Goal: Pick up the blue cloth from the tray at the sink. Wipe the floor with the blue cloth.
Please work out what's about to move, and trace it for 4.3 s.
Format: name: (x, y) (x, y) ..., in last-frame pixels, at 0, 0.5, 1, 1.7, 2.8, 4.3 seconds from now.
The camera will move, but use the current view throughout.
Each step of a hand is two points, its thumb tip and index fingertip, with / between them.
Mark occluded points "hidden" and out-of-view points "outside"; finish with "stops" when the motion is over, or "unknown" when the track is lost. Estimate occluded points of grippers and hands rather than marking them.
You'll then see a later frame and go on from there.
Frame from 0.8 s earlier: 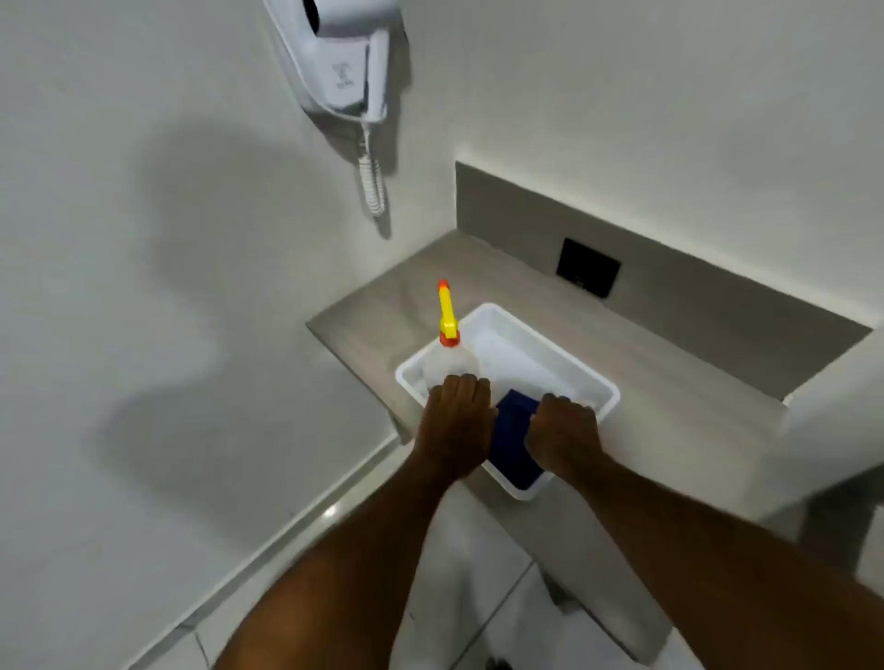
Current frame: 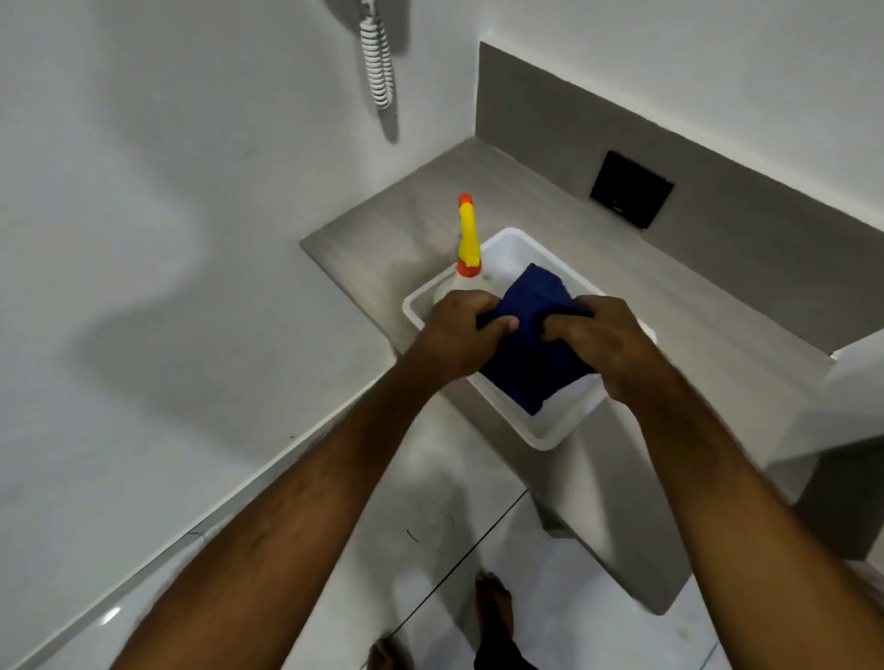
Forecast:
blue cloth: (533, 338) (406, 510) (443, 534) (421, 501) (417, 579) (402, 543)
left hand: (512, 319)/(506, 320) (334, 521)/(315, 503) (382, 580)/(361, 538) (381, 577)/(372, 530) stops
right hand: (538, 331)/(544, 319) (412, 512)/(413, 509) (446, 541)/(450, 531) (411, 521)/(418, 498) (431, 595)/(412, 581) (407, 564)/(395, 540)

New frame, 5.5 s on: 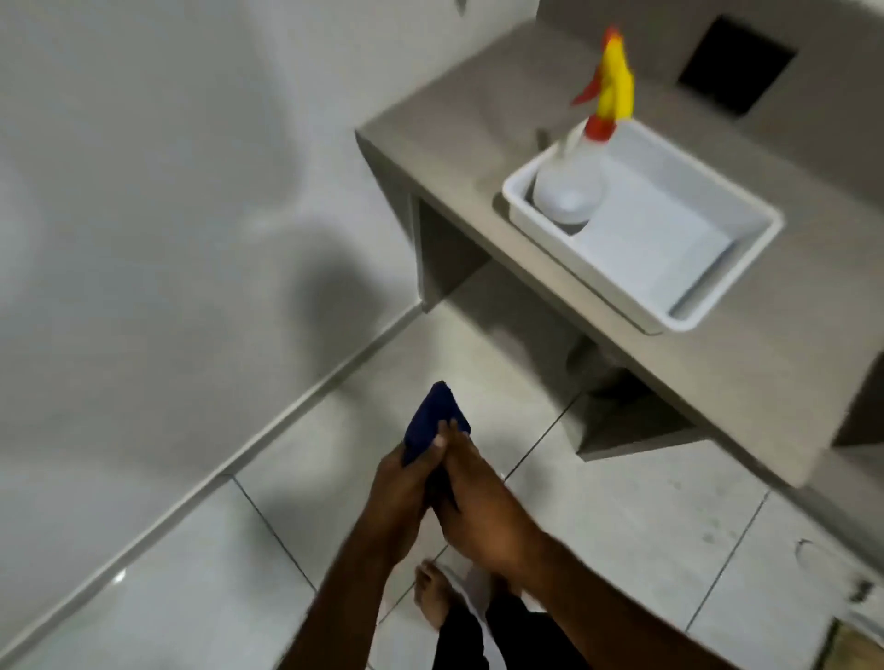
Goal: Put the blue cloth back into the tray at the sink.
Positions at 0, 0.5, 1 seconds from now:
blue cloth: (437, 431) (527, 370) (689, 232)
left hand: (446, 439)/(456, 436) (503, 350)/(497, 321) (668, 227)/(648, 210)
right hand: (428, 484)/(438, 419) (556, 368)/(562, 340) (722, 220)/(719, 208)

